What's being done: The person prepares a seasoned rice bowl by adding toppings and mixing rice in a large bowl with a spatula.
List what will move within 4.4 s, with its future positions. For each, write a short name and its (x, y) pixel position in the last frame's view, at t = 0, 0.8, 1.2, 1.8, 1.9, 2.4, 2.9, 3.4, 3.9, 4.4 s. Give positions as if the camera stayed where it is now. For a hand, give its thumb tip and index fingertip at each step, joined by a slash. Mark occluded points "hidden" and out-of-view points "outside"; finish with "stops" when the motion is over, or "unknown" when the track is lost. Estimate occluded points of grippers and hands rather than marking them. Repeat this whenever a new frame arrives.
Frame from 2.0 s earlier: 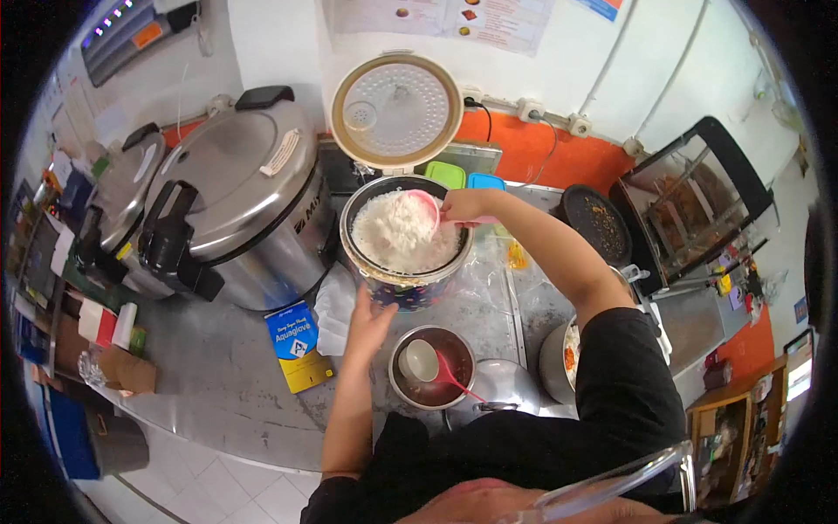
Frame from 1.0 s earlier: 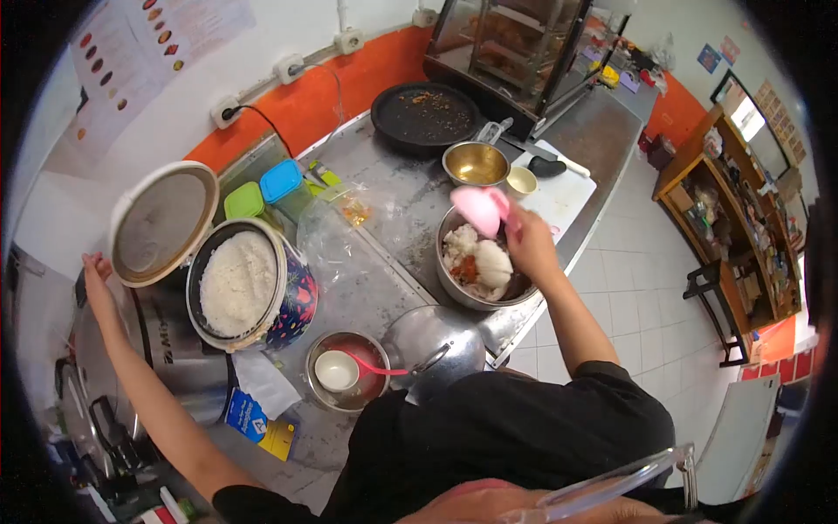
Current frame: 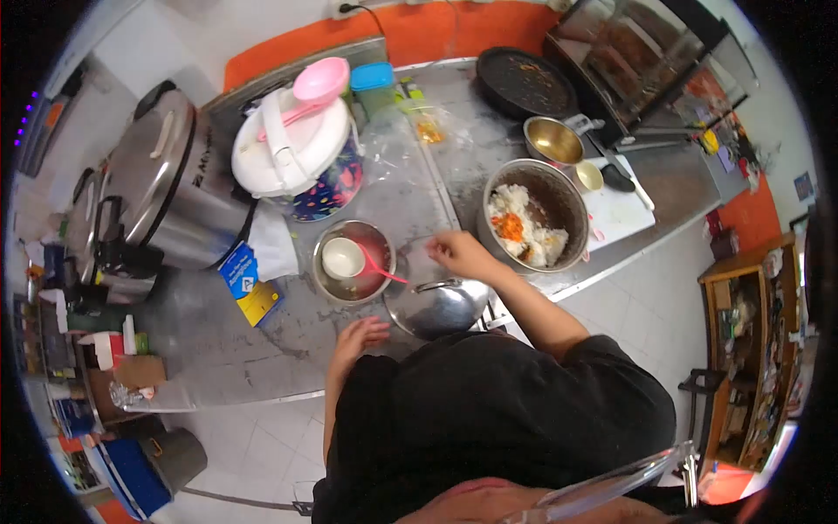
large metal mixing bowl: (534, 216) (534, 216) (534, 216) (541, 229) stops
red rice spatula: (560, 165) (560, 165) (560, 165) (582, 205) (575, 219) (550, 236) (555, 216) (541, 214) (526, 209) (545, 210)
left hand: (367, 322)/(375, 319) (441, 296)/(439, 294) (446, 282)/(438, 282) (506, 229)/(495, 220) (503, 234)/(492, 226) (506, 235)/(496, 227) stops
right hand: (432, 255)/(432, 249) (583, 208)/(579, 200) (581, 214)/(578, 211) (603, 204)/(604, 200) (584, 214)/(586, 213) (572, 220)/(571, 222) (575, 214)/(574, 213) (564, 217)/(560, 218) (547, 211)/(547, 207) (568, 213)/(566, 211)

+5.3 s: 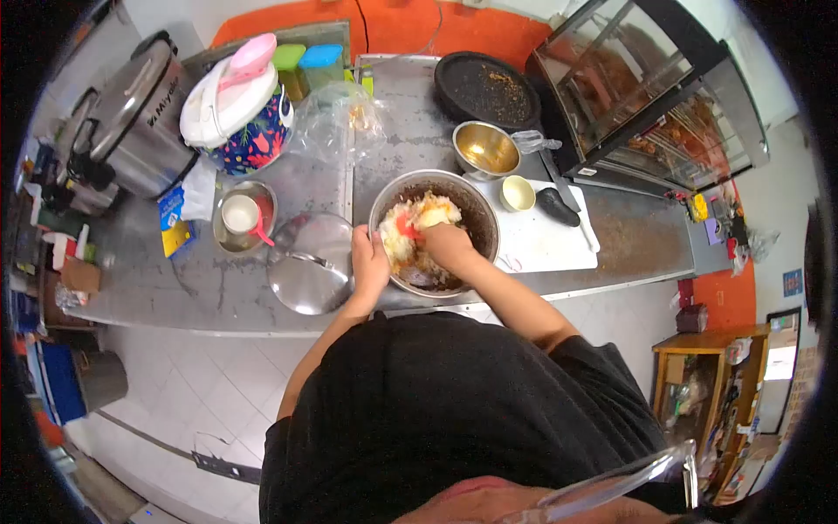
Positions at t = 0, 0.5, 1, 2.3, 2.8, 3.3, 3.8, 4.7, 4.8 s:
red rice spatula: (407, 228) (429, 236) (398, 264) (452, 266) (432, 228) (432, 241) (396, 239) (449, 225) (454, 259)
left hand: (374, 235)/(370, 232) (381, 216)/(380, 204) stops
right hand: (428, 242)/(434, 245) (452, 240)/(456, 242) (420, 271)/(423, 271) (462, 282)/(462, 276) (459, 233)/(463, 241) (442, 265)/(448, 262) (412, 249)/(416, 248) (465, 243)/(465, 242) (466, 279)/(466, 276)

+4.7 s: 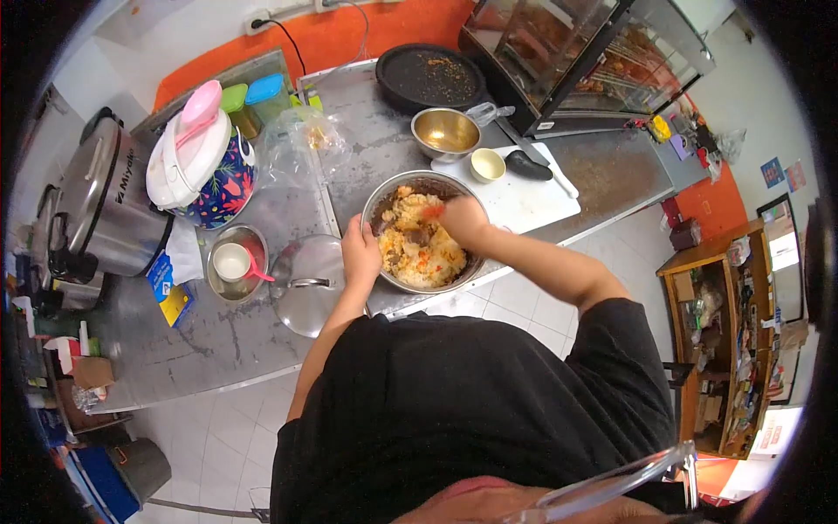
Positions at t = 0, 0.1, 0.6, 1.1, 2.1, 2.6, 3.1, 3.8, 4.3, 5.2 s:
red rice spatula: (433, 212) (448, 242) (420, 208) (422, 226) (400, 246) (445, 240) (410, 207) (398, 207) (422, 237) (446, 231)
right hand: (453, 225)/(453, 223) (464, 257)/(463, 254) (445, 221)/(447, 226) (430, 247)/(440, 240) (423, 237)/(426, 235) (462, 252)/(465, 252) (437, 212)/(440, 218) (417, 219)/(422, 210) (435, 224)/(437, 220) (463, 245)/(467, 244)

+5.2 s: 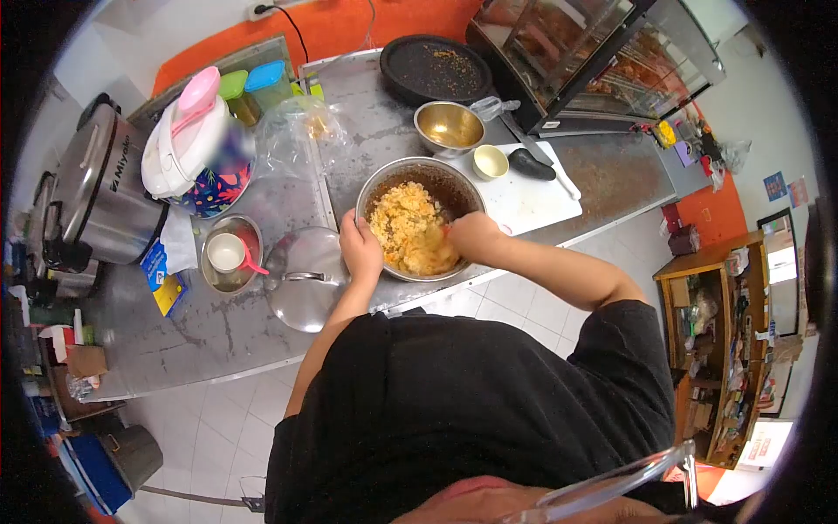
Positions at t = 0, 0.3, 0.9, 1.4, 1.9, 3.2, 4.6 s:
red rice spatula: (445, 229) (405, 233) (417, 197) (389, 234) (453, 248) (401, 213) (409, 193)
right hand: (462, 244)/(466, 243) (427, 227)/(432, 234) (437, 209)/(441, 208) (404, 222)/(407, 219) (459, 233)/(467, 228) (426, 216)/(427, 217) (435, 184)/(439, 186)

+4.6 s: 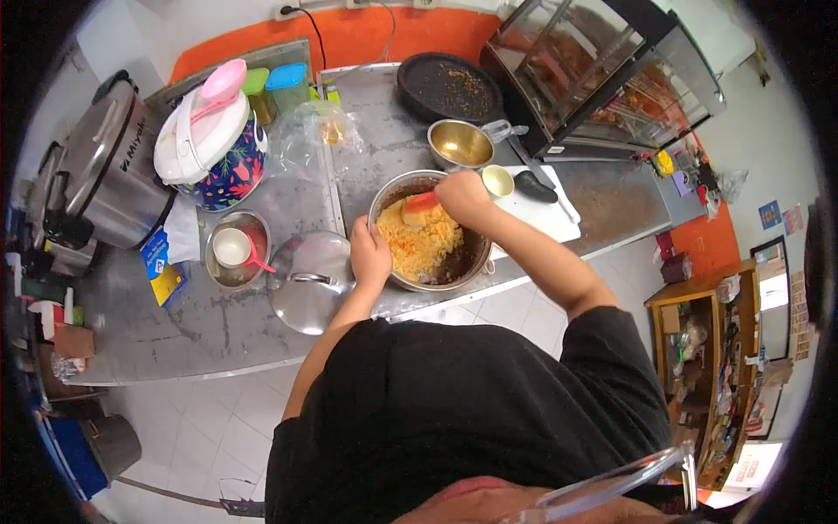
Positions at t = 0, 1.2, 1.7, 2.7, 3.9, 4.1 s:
red rice spatula: (422, 204) (409, 219) (412, 229) (415, 230) (440, 198) (452, 254)
right hand: (447, 198)/(450, 200) (416, 234)/(419, 236) (433, 236)/(438, 232) (432, 225)/(437, 222) (461, 216)/(459, 214) (459, 260)/(461, 261)

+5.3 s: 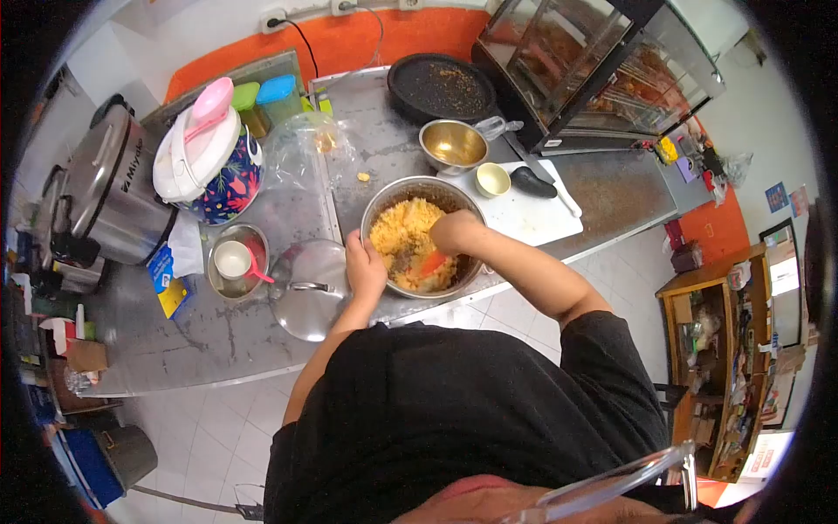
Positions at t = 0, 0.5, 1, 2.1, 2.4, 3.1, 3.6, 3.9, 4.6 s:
red rice spatula: (433, 262) (415, 279) (436, 240) (418, 209) (437, 282) (413, 254) (422, 222) (411, 231) (409, 232)
left hand: (367, 240)/(362, 231) (365, 234)/(363, 234) (369, 186)/(370, 174) (371, 223)/(369, 210) stops
right hand: (439, 253)/(441, 250) (447, 268)/(450, 267) (463, 254)/(467, 252) (442, 224)/(448, 218) (449, 277)/(455, 278) (431, 252)/(436, 251) (431, 226)/(445, 223) (426, 238)/(434, 228) (432, 238)/(436, 234)

